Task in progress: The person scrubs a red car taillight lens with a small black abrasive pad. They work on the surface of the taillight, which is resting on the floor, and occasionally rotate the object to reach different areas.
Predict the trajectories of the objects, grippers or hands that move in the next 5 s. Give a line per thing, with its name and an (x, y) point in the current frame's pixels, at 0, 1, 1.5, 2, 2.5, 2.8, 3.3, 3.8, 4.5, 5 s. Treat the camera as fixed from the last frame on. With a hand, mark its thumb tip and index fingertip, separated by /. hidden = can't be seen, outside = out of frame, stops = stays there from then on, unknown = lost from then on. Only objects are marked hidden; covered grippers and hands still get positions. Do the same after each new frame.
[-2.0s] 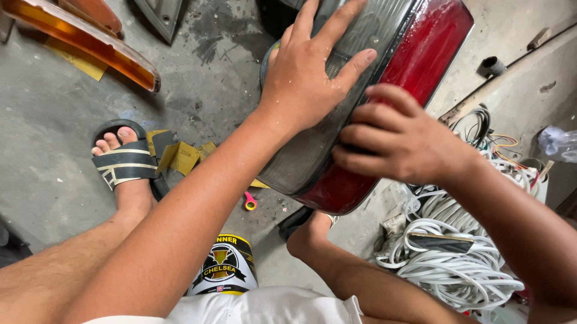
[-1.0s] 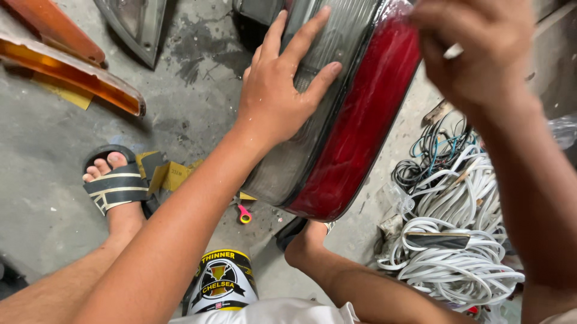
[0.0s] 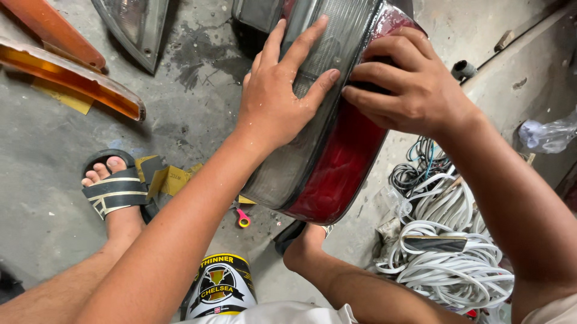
large red and clear taillight: (332, 108) (336, 100) (342, 100) (341, 100) (342, 98) (335, 104) (342, 134) stops
small black abrasive pad: (370, 86) (392, 9) (394, 14) (377, 53) (398, 103) (411, 135) (435, 194) (351, 242) (342, 212) (338, 183)
left hand: (335, 74)/(321, 20) (334, 72)/(322, 19) (334, 72)/(322, 19) (333, 71)/(322, 18) (330, 71)/(321, 20) (324, 69)/(313, 20) (299, 162)/(304, 118) (343, 244)/(337, 227) (323, 228)/(321, 196) (321, 164)/(315, 135)
right hand: (348, 93)/(347, 91) (386, 24)/(375, 31) (386, 32)/(373, 38) (362, 61)/(359, 68) (330, 157)/(328, 154) (332, 206)/(325, 194) (436, 192)/(439, 167) (357, 235)/(361, 212) (369, 202)/(359, 178) (340, 178)/(331, 174)

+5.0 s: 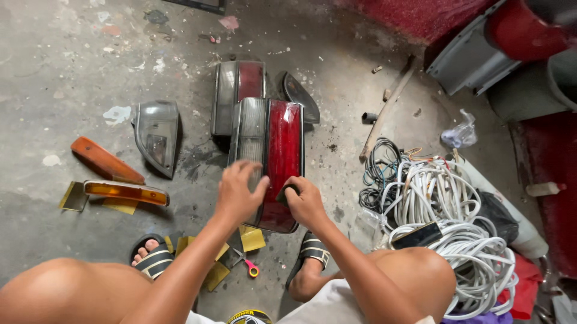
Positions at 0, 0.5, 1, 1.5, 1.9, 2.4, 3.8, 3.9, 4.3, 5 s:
left hand: (266, 179)/(259, 167) (258, 164)/(243, 147) (257, 165)/(245, 147) (256, 163)/(245, 145) (254, 162)/(246, 145) (249, 163)/(245, 147) stops
right hand: (286, 189)/(281, 190) (268, 152)/(278, 167) (269, 152)/(280, 168) (270, 108)/(285, 126) (268, 114)/(283, 128) (259, 176)/(278, 187) (259, 160)/(279, 169) (260, 125)/(280, 139) (258, 146)/(280, 156) (258, 152)/(279, 157)

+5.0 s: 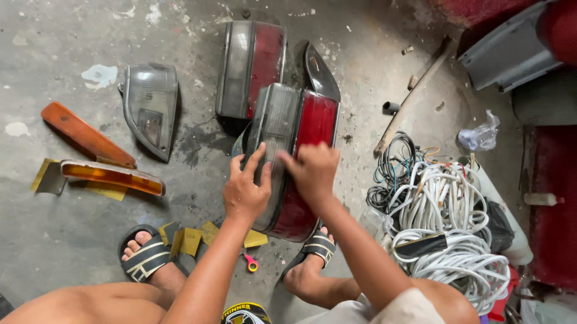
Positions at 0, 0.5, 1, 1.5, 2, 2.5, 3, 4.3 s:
large red and clear taillight: (288, 160) (288, 162) (290, 163) (290, 160) (288, 160) (288, 160) (292, 159) (276, 155)
left hand: (268, 166)/(265, 147) (263, 164)/(264, 146) (260, 163)/(262, 145) (260, 162)/(263, 144) (261, 163)/(263, 145) (261, 163)/(264, 145) (260, 163)/(264, 145) (275, 163)/(272, 134)
right hand: (278, 154)/(302, 163) (288, 115)/(307, 134) (285, 126)/(305, 143) (283, 123)/(301, 141) (282, 132)/(301, 147) (273, 192)/(293, 204) (276, 186)/(294, 202) (291, 154)/(309, 165)

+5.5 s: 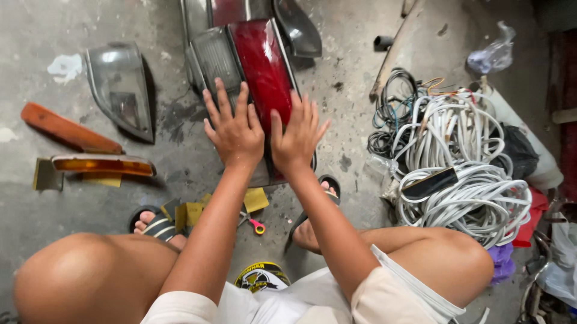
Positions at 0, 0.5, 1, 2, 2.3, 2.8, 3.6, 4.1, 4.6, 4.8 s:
large red and clear taillight: (251, 101) (252, 107) (256, 111) (256, 111) (257, 106) (257, 113) (260, 120) (259, 117) (256, 111) (255, 110)
small black abrasive pad: hidden hidden (311, 167) (302, 164) (298, 164) (300, 169) (295, 170) (293, 164) (296, 148) (290, 144)
left hand: (250, 105)/(245, 82) (278, 135)/(268, 109) (287, 177)/(295, 166) (270, 130)/(263, 117) (270, 102)/(269, 88) (277, 117)/(267, 84) (280, 179)/(266, 97) (273, 174)/(267, 97) stops
right hand: (274, 112)/(293, 92) (289, 141)/(305, 131) (305, 164)/(312, 154) (301, 161)/(301, 159) (287, 157)/(299, 160) (296, 159)/(301, 169) (286, 160)/(295, 169) (279, 150)/(293, 159) (279, 141)/(296, 151) (276, 143)/(296, 154)

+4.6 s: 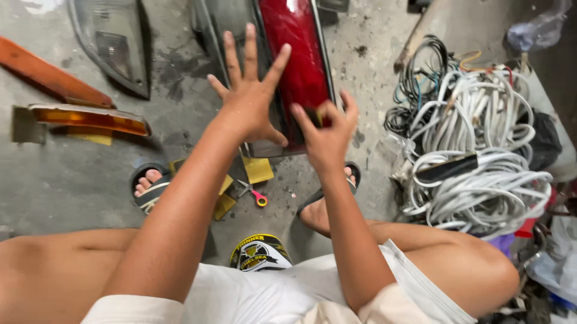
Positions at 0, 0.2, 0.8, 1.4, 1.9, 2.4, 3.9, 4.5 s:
large red and clear taillight: (270, 67) (269, 66) (270, 67) (268, 64) (266, 59) (266, 51) (271, 55) (268, 57)
small black abrasive pad: (315, 117) (309, 112) (303, 105) (306, 120) (316, 125) (311, 94) (322, 97) (327, 126)
right hand: (296, 107)/(313, 121) (292, 109)/(314, 125) (285, 97)/(307, 112) (296, 108)/(339, 94) (305, 111)/(343, 101) (303, 82)/(344, 75) (320, 78)/(339, 84) (319, 105)/(339, 106)

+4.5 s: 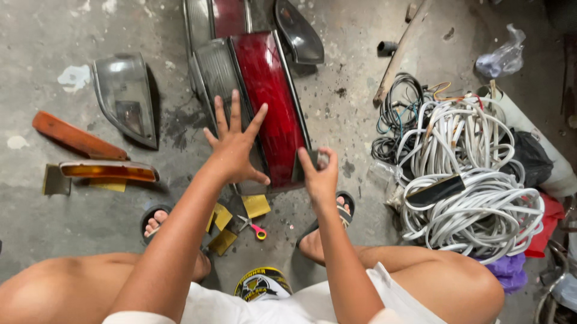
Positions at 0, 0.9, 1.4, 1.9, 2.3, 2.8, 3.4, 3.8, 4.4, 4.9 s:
large red and clear taillight: (252, 112) (253, 112) (250, 112) (254, 112) (255, 113) (261, 126) (256, 114) (257, 114) (239, 136) (226, 136)
small black abrasive pad: (309, 163) (294, 140) (286, 132) (282, 168) (286, 174) (319, 196) (316, 182) (306, 180) (321, 92) (278, 56)
left hand: (266, 183)/(266, 105) (266, 182)/(266, 104) (268, 184)/(267, 103) (267, 184)/(267, 104) (268, 183)/(267, 104) (276, 172)/(242, 104) (224, 92)/(199, 102) (229, 83)/(203, 98) (240, 172)/(232, 185) (245, 179)/(251, 179)
right hand: (299, 147)/(319, 146) (280, 132)/(316, 119) (273, 130)/(310, 109) (269, 159)/(308, 136) (272, 170)/(315, 144) (312, 182)/(317, 175) (312, 166)/(313, 171) (312, 166)/(310, 168) (314, 93)/(311, 90) (274, 58)/(268, 61)

